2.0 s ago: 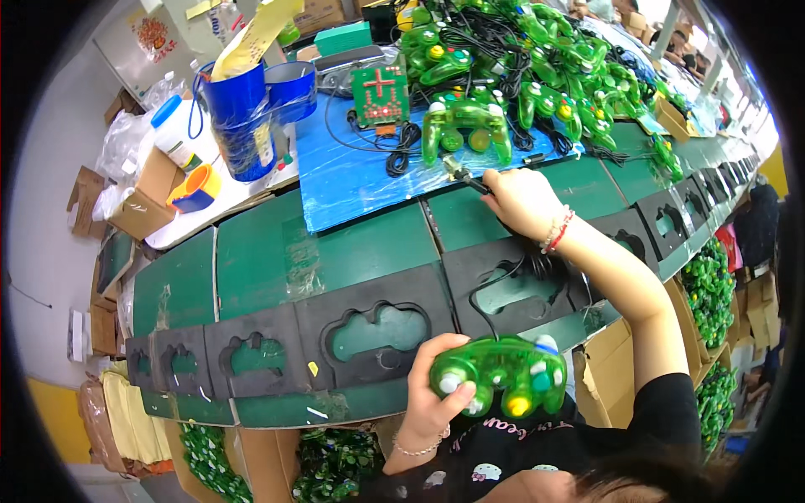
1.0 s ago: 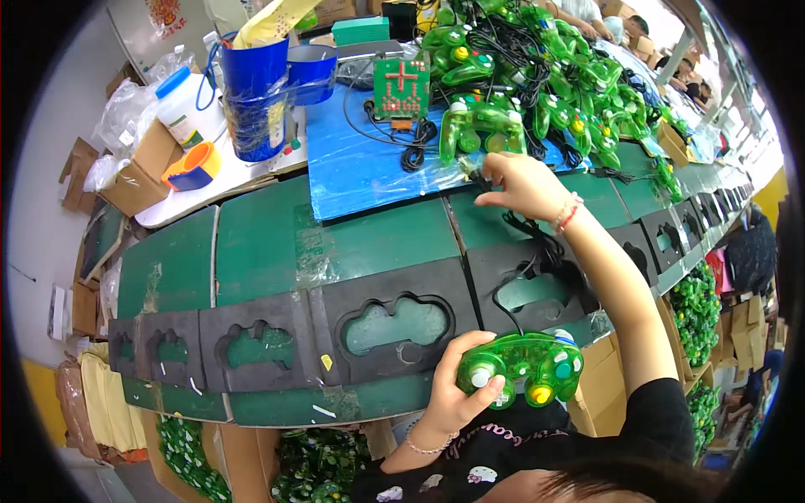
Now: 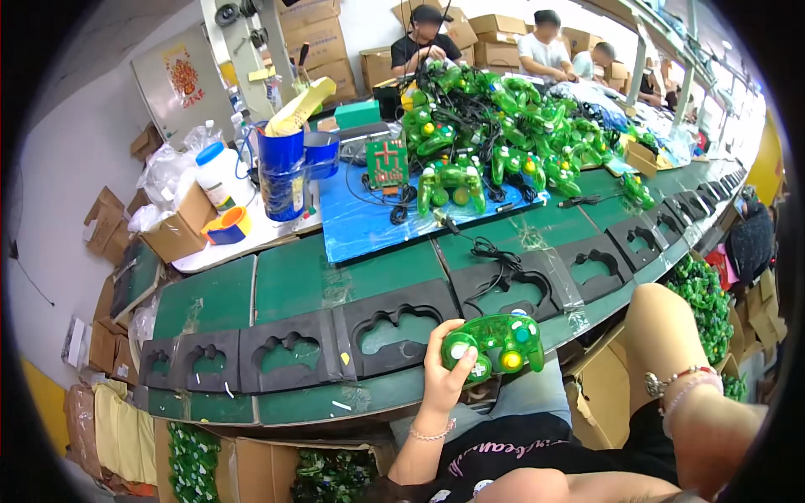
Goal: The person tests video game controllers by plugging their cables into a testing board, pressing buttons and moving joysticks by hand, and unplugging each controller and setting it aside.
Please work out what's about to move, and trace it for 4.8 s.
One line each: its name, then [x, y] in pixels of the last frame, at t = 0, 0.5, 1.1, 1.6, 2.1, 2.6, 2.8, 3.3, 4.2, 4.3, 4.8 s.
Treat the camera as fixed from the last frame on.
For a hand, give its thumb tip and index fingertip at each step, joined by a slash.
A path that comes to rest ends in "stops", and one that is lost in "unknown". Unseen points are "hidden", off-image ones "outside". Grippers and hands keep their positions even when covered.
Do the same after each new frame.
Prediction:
translucent green wired game controller: [493, 342] [478, 342] [466, 326] [469, 329] [468, 329] [482, 325] [482, 325] [481, 326] [484, 319] [478, 312] [473, 315]
left hand: [475, 350]/[461, 323] [458, 354]/[436, 324] [460, 337]/[433, 319] [463, 341]/[433, 319] [466, 343]/[429, 314] [488, 357]/[445, 314] [481, 352]/[445, 318] [479, 352]/[443, 323] [483, 350]/[445, 324] [472, 341]/[433, 315] [462, 335]/[426, 311]

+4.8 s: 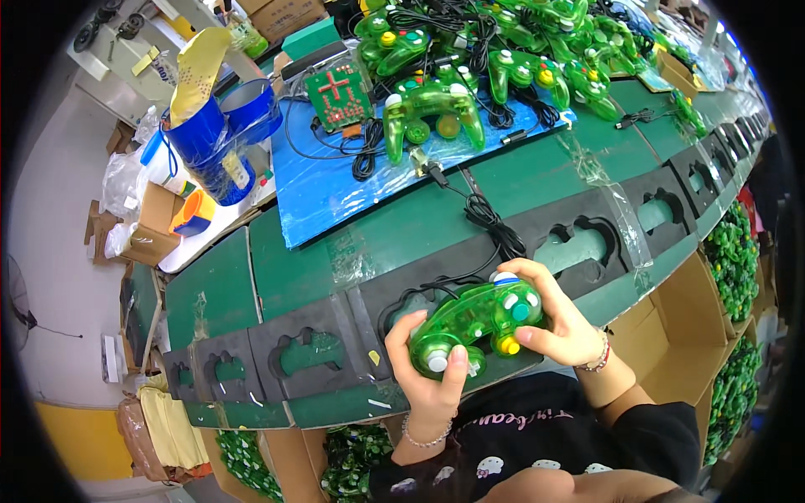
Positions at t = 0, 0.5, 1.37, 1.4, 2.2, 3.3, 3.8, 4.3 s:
translucent green wired game controller: [475, 321] [464, 330] [555, 316] [556, 316] [514, 299] [503, 301] [511, 299] [489, 300]
left hand: [461, 350]/[415, 315] [448, 363]/[398, 329] [498, 353]/[456, 315] [498, 352]/[457, 314] [475, 336]/[428, 298] [478, 331]/[436, 296] [493, 332]/[444, 294] [497, 327]/[449, 288]
right hand: [515, 335]/[504, 266] [500, 325]/[488, 268] [402, 200]/[395, 195] [403, 200]/[397, 195] [540, 296]/[520, 279] [557, 292]/[540, 276] [531, 213]/[527, 187] [478, 239]/[501, 242]

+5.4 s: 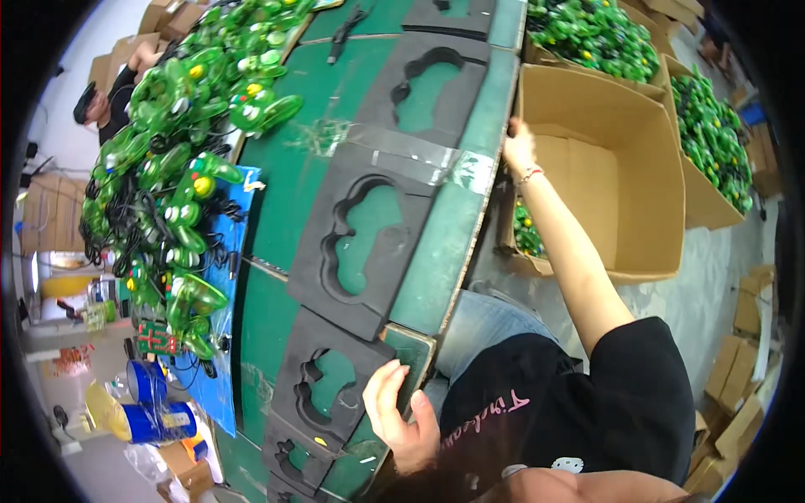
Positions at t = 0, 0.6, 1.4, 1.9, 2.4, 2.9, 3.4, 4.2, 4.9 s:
translucent green wired game controller: outside outside [351, 137] [348, 288] [441, 355] [374, 421] [403, 365] [382, 344] [407, 360]
left hand: [415, 390]/[398, 369] [396, 387]/[395, 372] [418, 393]/[336, 401] [398, 378]/[269, 389] [337, 471]/[353, 421] [309, 499]/[310, 441] [318, 474]/[303, 441] [312, 480]/[291, 441] [315, 493]/[313, 456]
right hand: [501, 124]/[509, 122] [347, 45]/[326, 43] unknown

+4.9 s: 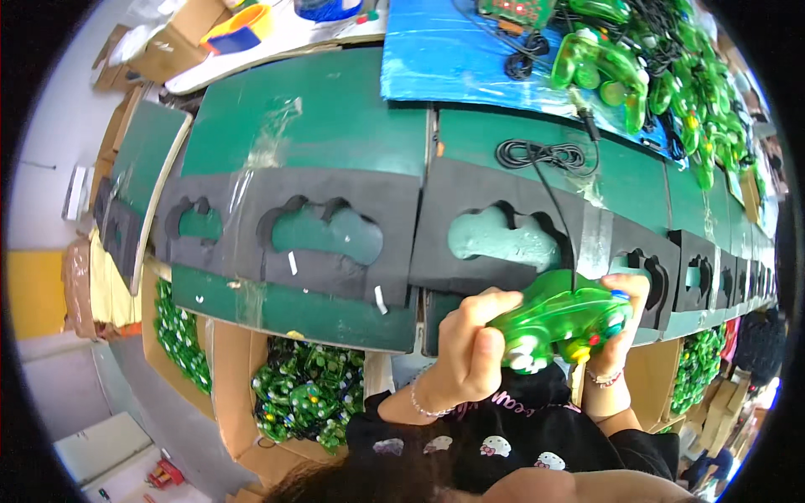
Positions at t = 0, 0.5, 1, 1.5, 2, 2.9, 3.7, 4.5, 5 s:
translucent green wired game controller: [557, 319] [552, 309] [551, 314] [550, 319] [559, 315] [588, 404] hidden hidden hidden
translucent green wired game controller: [604, 68] [604, 68] [604, 68] [604, 68] [604, 68] [604, 68] [604, 68] [648, 102] [657, 251]
left hand: [489, 344]/[511, 293] [474, 319]/[493, 281] [463, 325]/[484, 282] [462, 324]/[487, 295] [486, 309]/[507, 279] [584, 426]/[612, 393] [560, 327]/[578, 299] [570, 319]/[584, 295] [577, 337]/[578, 280]
right hand: [622, 342]/[607, 280] [583, 351]/[591, 276] [574, 344]/[586, 278] [574, 341]/[587, 286] [560, 125]/[576, 145] [594, 397]/[597, 376] [717, 357]/[721, 353] [667, 142]/[678, 115] [660, 288]/[648, 214]

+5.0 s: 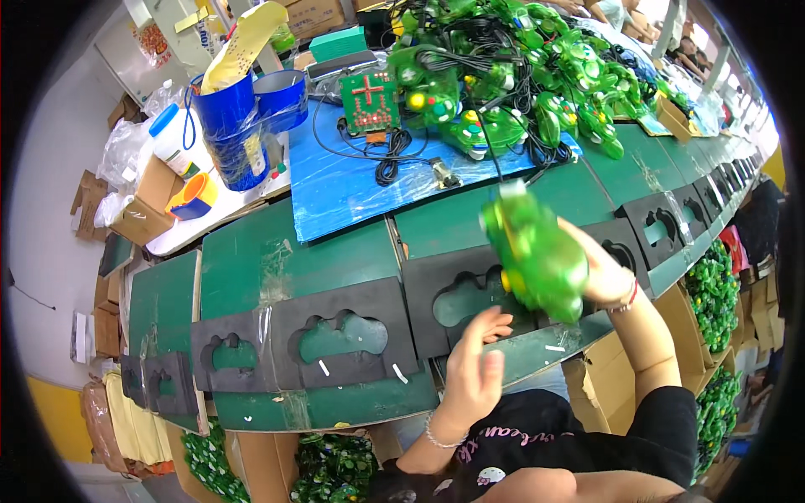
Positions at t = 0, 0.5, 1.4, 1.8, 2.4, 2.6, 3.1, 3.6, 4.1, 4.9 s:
translucent green wired game controller: [535, 251] [495, 437] [461, 429] [455, 440] [401, 469] [407, 467] [420, 457] [462, 433] [419, 383] [470, 347]
left hand: [504, 350]/[493, 307] [499, 370]/[538, 368] [445, 391]/[463, 354] [436, 405]/[456, 366] [356, 468]/[421, 430] [363, 457]/[425, 419] [386, 420]/[438, 392] [433, 391]/[453, 365] [359, 368]/[370, 352] [406, 391]/[413, 332]
right hand: [557, 276]/[526, 227] [549, 352]/[531, 328] [530, 311]/[513, 292] [463, 197]/[489, 202] [460, 207]/[494, 205] [462, 212]/[482, 220] [460, 195]/[458, 217] [455, 185]/[453, 207] [496, 352]/[477, 309] [519, 355]/[506, 300]

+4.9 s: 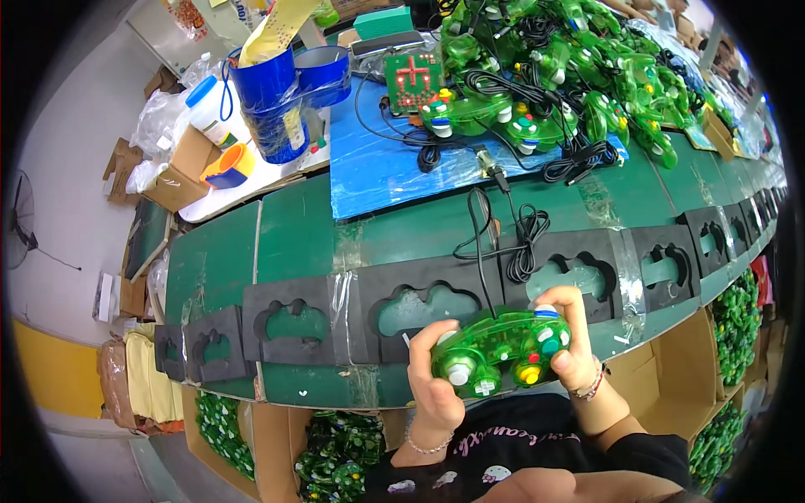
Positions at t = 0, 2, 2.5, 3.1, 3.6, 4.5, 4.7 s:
translucent green wired game controller: [501, 346] [498, 365] [499, 358] stops
left hand: [431, 385]/[445, 323] [509, 397]/[458, 379] [507, 389]/[447, 363] [489, 380]/[430, 342] [497, 391]/[436, 351] [496, 394]/[434, 349] [491, 389]/[433, 349]
right hand: [547, 361]/[541, 301] [513, 391]/[514, 299] [512, 375]/[513, 293] [536, 352]/[525, 290] [533, 368]/[524, 297] [541, 359]/[526, 301] [538, 361]/[523, 303]

